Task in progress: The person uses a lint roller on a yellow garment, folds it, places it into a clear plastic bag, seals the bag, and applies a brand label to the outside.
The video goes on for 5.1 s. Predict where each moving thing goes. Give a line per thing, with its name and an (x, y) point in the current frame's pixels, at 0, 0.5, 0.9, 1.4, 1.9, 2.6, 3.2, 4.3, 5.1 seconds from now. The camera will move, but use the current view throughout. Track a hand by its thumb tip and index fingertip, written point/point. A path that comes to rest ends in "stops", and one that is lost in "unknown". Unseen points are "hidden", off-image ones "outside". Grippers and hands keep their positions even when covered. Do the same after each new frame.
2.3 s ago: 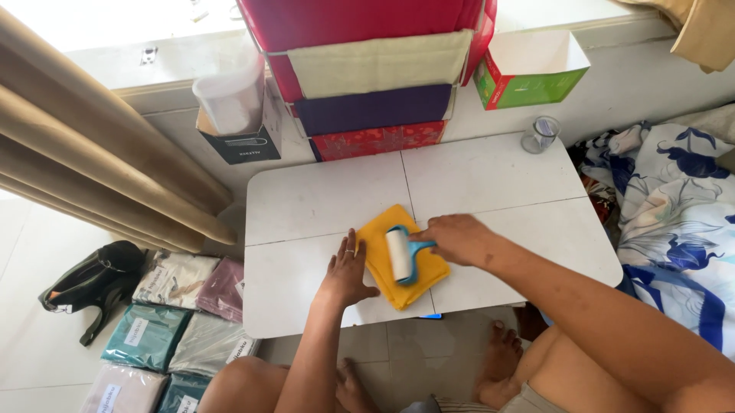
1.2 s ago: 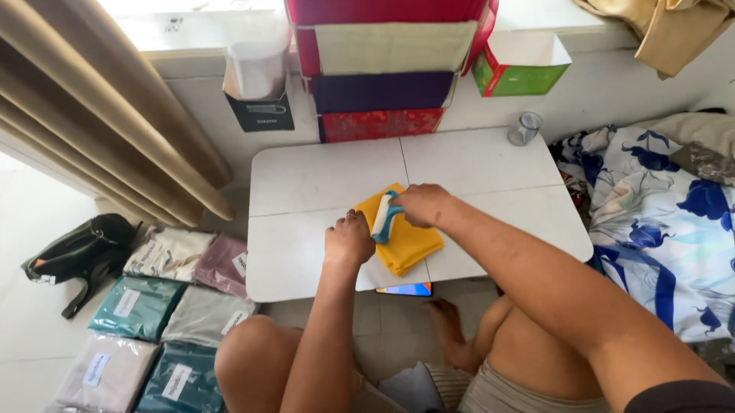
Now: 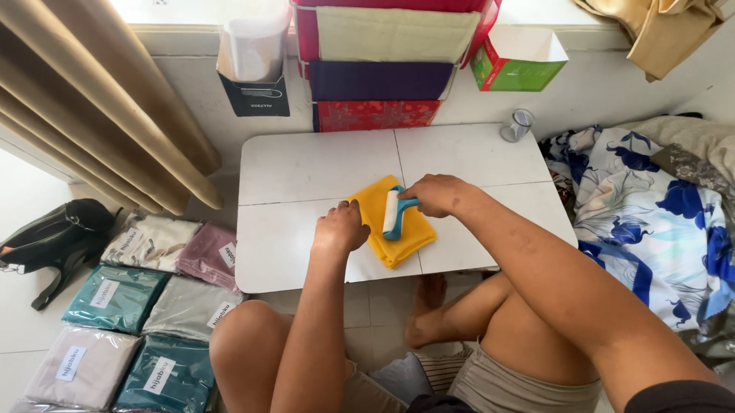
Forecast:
blue lint roller: (395, 212) (407, 206) (401, 183) (412, 218) (408, 199) (407, 202) (362, 194) (577, 23) (551, 56)
folded yellow garment: (392, 223) (392, 223) (392, 223) (392, 223) (392, 223) (392, 223) (392, 223) (392, 223) (408, 233)
left hand: (363, 229)/(351, 209) (386, 237)/(376, 207) (391, 254)/(374, 209) (388, 251)/(373, 206) (385, 251)/(369, 207) (382, 248)/(355, 198) (348, 229)/(336, 195) (374, 216)/(358, 188) (400, 216)/(404, 194)
right hand: (422, 204)/(403, 198) (431, 211)/(424, 200) (422, 197)/(415, 187) (432, 221)/(431, 212) (428, 207)/(419, 194) (431, 197)/(417, 190) (390, 191)/(374, 183) (570, 68)/(588, 31) (420, 212)/(411, 197)

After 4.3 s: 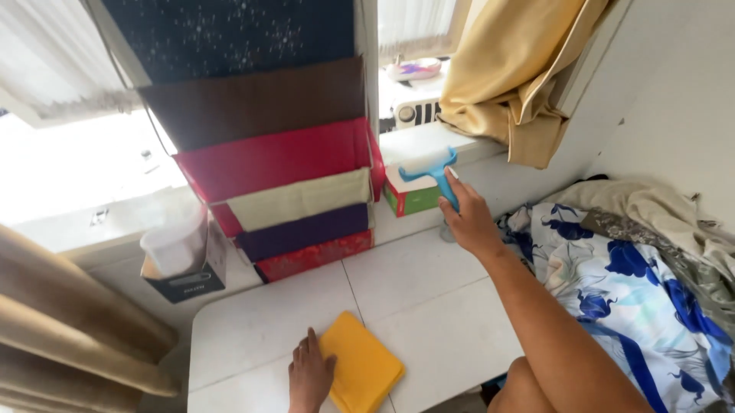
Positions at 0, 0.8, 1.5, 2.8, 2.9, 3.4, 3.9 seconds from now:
blue lint roller: (434, 170) (430, 191) (430, 191) (342, 328) (342, 329) (353, 350) (356, 353)
folded yellow garment: (359, 364) (365, 375) (351, 356) (344, 366) stops
left hand: (330, 361)/(308, 333) (344, 366)/(345, 338) (371, 387)/(358, 376) (353, 403)/(317, 349) stops
right hand: (443, 201)/(446, 171) (364, 354)/(353, 338) (386, 336)/(378, 319) (366, 336)/(357, 321) (363, 335)/(357, 322) (371, 339)/(369, 330) (372, 346)/(379, 340)

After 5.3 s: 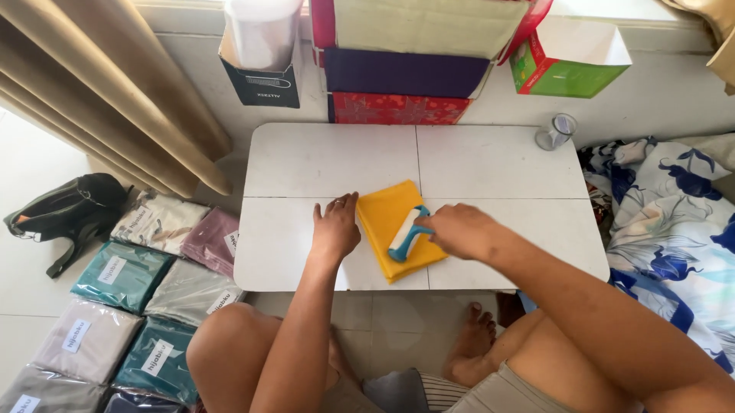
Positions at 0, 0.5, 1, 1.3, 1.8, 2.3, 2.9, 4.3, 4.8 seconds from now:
blue lint roller: (410, 233) (389, 216) (650, 22) (619, 55) (622, 62) stops
folded yellow garment: (399, 229) (399, 229) (413, 223) (427, 222) (415, 224) (420, 230) stops
clear plastic bag: hidden hidden hidden hidden hidden hidden hidden (444, 165) (440, 181)
left hand: (342, 230)/(354, 196) (340, 230)/(345, 196) (439, 271)/(432, 230) (445, 269)/(443, 234) (288, 71)/(285, 40) (250, 26)/(247, 9) (238, 11)/(240, 7) (355, 139)/(360, 136) (380, 162)/(373, 139)
right hand: (434, 236)/(420, 225) (412, 216)/(400, 206) (652, 81)/(686, 25) (610, 73)/(642, 40) (444, 219)/(433, 192) (442, 224)/(431, 194) (439, 215)/(432, 188) (517, 107)/(429, 111) (448, 174)/(443, 164)

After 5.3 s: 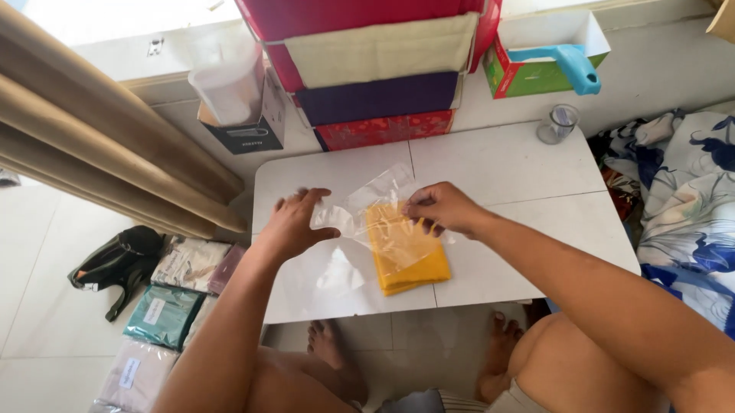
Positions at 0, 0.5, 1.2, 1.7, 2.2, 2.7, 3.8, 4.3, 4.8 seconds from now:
folded yellow garment: (407, 247) (409, 246) (469, 204) (471, 225) (429, 202) (431, 192) (409, 176) (402, 186) (426, 213)
clear plastic bag: (365, 235) (348, 258) (364, 257) (460, 276) stops
left hand: (332, 235)/(327, 196) (348, 289)/(349, 262) (371, 279)/(370, 251) (445, 221)/(443, 207) (397, 198)/(397, 193) (389, 199)/(392, 185) (373, 162)/(370, 167) (368, 164)/(362, 159) (398, 185)/(386, 171)
right hand: (408, 212)/(407, 210) (413, 220)/(448, 213) (479, 205)/(476, 192) (504, 195)/(484, 185) (460, 194)/(452, 177) (471, 189)/(461, 171) (450, 215)/(447, 158) (453, 185)/(436, 189) (429, 216)/(419, 199)

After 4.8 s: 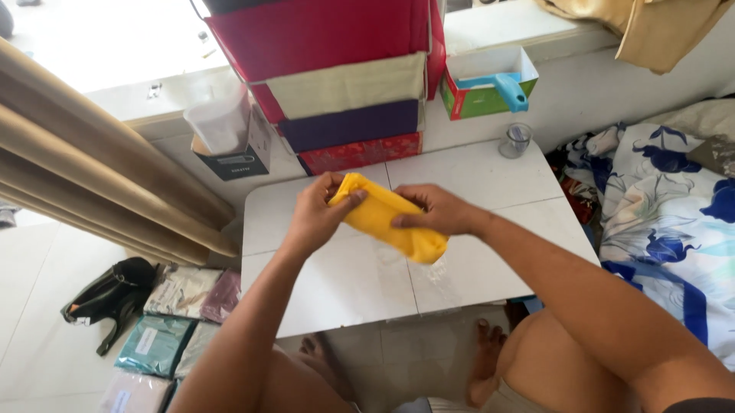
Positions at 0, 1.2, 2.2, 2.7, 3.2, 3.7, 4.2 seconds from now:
folded yellow garment: (388, 218) (457, 234) (448, 246) (445, 241) (442, 250) (452, 227) (445, 243)
clear plastic bag: (420, 270) (365, 246) (372, 247) (363, 249) (362, 250) (351, 253) (351, 253)
left hand: (362, 195)/(352, 183) (401, 248)/(397, 240) (397, 238)/(396, 235) (391, 233)/(391, 232) (398, 238)/(397, 236) (422, 257)/(386, 222) (403, 221)/(396, 220)
right hand: (393, 222)/(384, 207) (460, 234)/(445, 225) (440, 238)/(439, 233) (434, 233)/(439, 228) (420, 250)/(431, 237) (439, 227)/(439, 215) (425, 247)/(425, 233)

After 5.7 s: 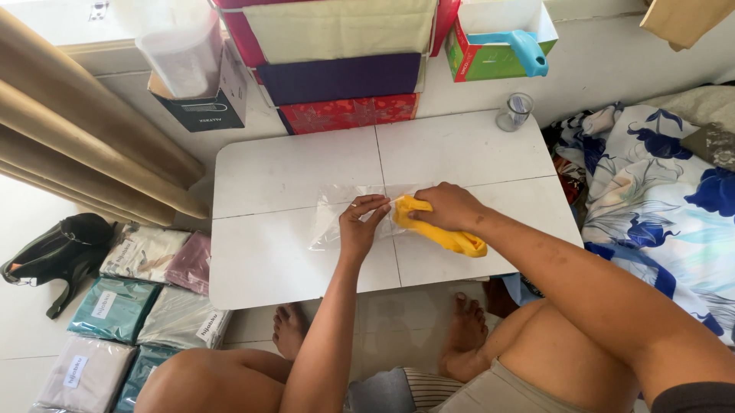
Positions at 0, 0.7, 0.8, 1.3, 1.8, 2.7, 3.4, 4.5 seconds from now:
folded yellow garment: (439, 228) (431, 218) (424, 211) (417, 231) (418, 222) (404, 231) (413, 247) (378, 210)
clear plastic bag: (357, 217) (346, 181) (349, 179) (363, 199) (349, 198) (355, 204) (351, 212) (333, 189)
left hand: (390, 208)/(388, 200) (396, 188)/(389, 178) (369, 193)/(320, 191) (359, 223)/(403, 204) (378, 210)/(382, 206) (349, 220)/(380, 201) (349, 234)/(397, 210) (334, 203)/(363, 191)
right hand: (411, 212)/(419, 208) (403, 207)/(400, 185) (402, 199)/(398, 175) (395, 228)/(386, 185) (392, 226)/(387, 176) (376, 236)/(382, 172) (414, 234)/(397, 179) (425, 275)/(384, 202)

